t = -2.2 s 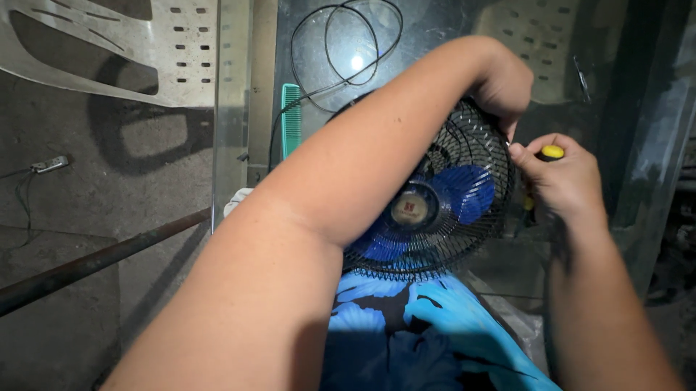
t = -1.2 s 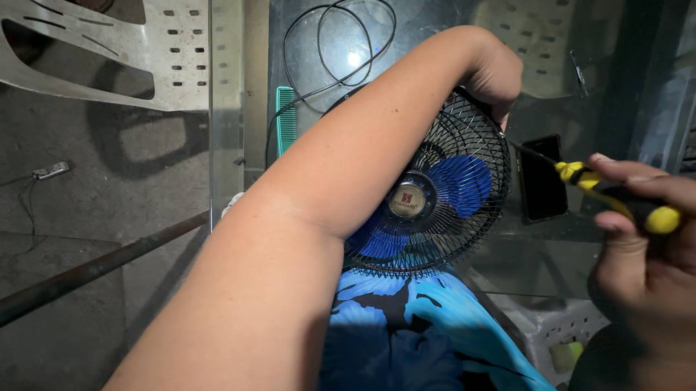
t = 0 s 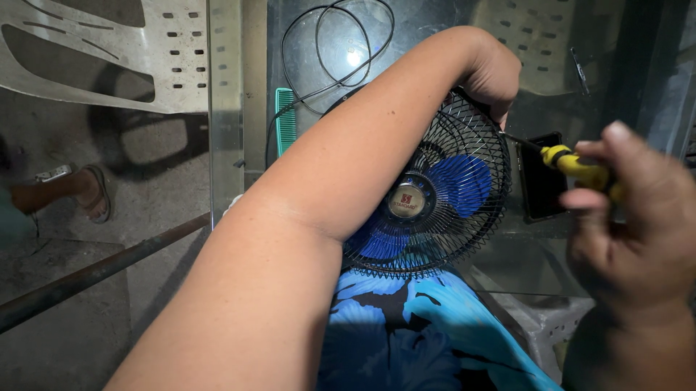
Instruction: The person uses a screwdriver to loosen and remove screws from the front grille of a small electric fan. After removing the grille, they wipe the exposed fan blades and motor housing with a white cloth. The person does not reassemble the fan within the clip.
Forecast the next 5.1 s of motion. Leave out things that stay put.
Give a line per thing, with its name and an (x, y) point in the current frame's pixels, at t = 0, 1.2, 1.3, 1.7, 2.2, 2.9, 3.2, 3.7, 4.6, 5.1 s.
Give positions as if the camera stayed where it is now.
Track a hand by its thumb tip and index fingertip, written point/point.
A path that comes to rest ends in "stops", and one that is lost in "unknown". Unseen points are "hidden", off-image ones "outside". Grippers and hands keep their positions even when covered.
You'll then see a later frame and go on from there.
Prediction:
yellow and black screwdriver: (568, 162) (567, 143) (563, 133) (563, 141) (568, 146) (564, 140) (564, 119) (559, 93) (560, 90) (552, 85)
small black electric fan with blue blades: (408, 182) (406, 183) (404, 181) (402, 181) (399, 172) (400, 175) (399, 172) stops
left hand: (494, 123)/(498, 127) (491, 129)/(483, 115) (487, 128)/(489, 124) (487, 124)/(488, 125) (489, 103)/(482, 102) (489, 99)/(489, 95) (504, 110)/(529, 101) (521, 111)/(541, 101) (522, 119)/(553, 86) (500, 99)/(516, 63)
right hand: (565, 186)/(617, 135) (582, 164)/(621, 135) (560, 155)/(605, 135) (560, 145)/(584, 121) (603, 174)/(629, 132) (584, 123)/(624, 165) (598, 80)/(626, 129) (616, 101)/(613, 50) (579, 98)/(619, 65) (551, 129)/(585, 65)

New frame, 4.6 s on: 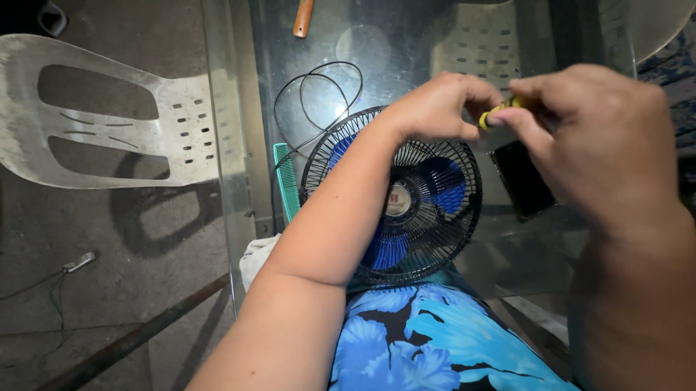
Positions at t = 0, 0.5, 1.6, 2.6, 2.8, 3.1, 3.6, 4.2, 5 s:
yellow and black screwdriver: (495, 114) (484, 112) (469, 112) (473, 104) (474, 107) (470, 104) (468, 110) (469, 109) (463, 116)
small black electric fan with blue blades: (390, 195) (388, 196) (381, 192) stops
left hand: (481, 141)/(498, 112) (457, 129)/(460, 101) (460, 118)/(454, 104) (462, 120)/(454, 113) (462, 122)/(458, 115) (457, 121)/(455, 104) (459, 119)/(446, 110) (459, 118)/(449, 109) (460, 123)/(446, 101)
right hand: (497, 117)/(516, 92) (481, 141)/(487, 96) (481, 113)/(485, 80) (487, 119)/(496, 84) (499, 115)/(484, 92) (463, 111)/(500, 98) (499, 119)/(476, 103) (499, 119)/(479, 100) (475, 124)/(487, 103)

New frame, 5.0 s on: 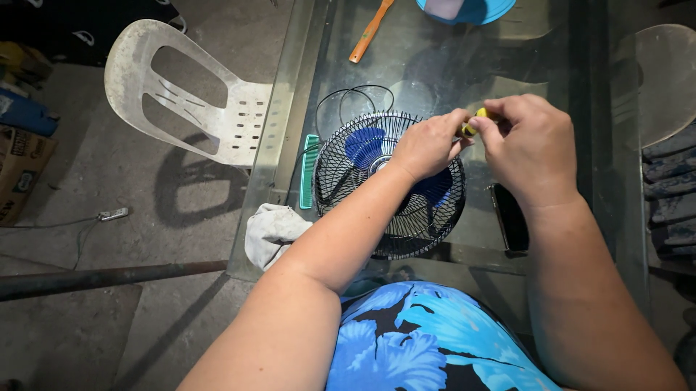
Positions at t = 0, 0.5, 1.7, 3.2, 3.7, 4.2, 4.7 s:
right hand: (478, 121)/(489, 106) (493, 125)/(483, 106) (480, 117)/(491, 108) (473, 123)/(497, 117) (479, 119)/(495, 111) (478, 122)/(488, 108) (483, 115)/(484, 106)

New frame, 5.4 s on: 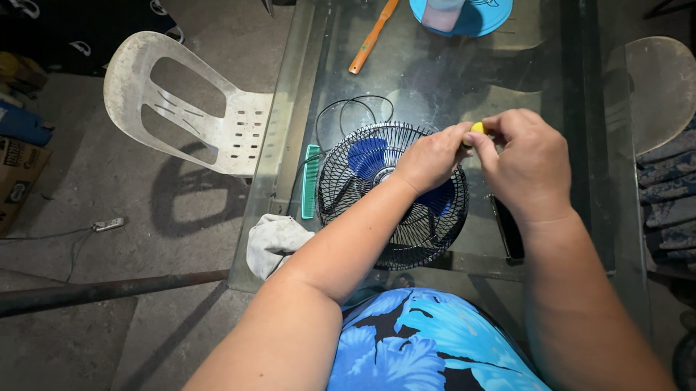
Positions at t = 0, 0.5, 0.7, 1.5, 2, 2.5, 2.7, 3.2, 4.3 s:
right hand: (470, 134)/(485, 126) (476, 130)/(481, 118) (471, 131)/(486, 120) (481, 131)/(476, 118) (479, 146)/(466, 127) (480, 138)/(477, 113) (477, 127)/(477, 117) (479, 139)/(470, 121) (470, 134)/(478, 121)

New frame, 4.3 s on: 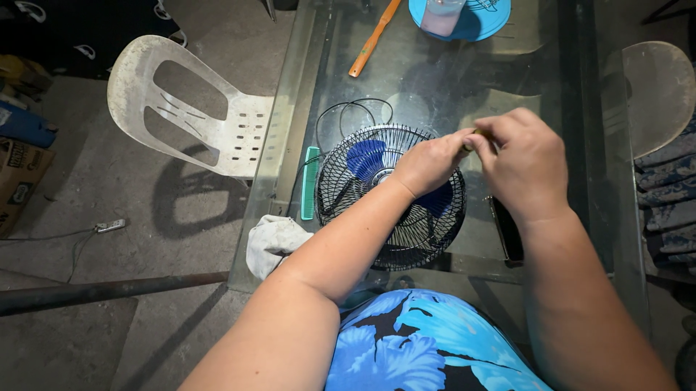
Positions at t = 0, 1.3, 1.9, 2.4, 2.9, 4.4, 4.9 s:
right hand: (468, 136)/(477, 123) (482, 149)/(475, 120) (476, 131)/(480, 123) (471, 131)/(479, 116) (468, 135)/(479, 122) (484, 141)/(473, 126) (482, 131)/(477, 123)

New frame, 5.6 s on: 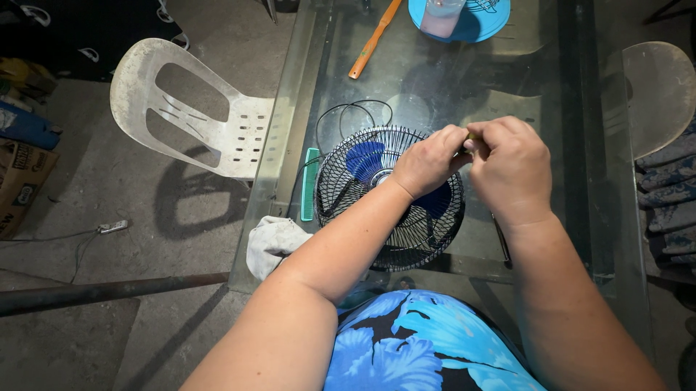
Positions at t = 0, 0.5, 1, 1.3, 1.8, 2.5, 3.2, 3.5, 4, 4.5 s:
left hand: (468, 158)/(464, 138) (468, 156)/(466, 139) (468, 157)/(470, 135) (461, 162)/(472, 126) (466, 158)/(466, 139) (469, 158)/(470, 131) (465, 159)/(467, 137) (465, 155)/(469, 135) (466, 158)/(470, 129) (466, 157)/(469, 136)

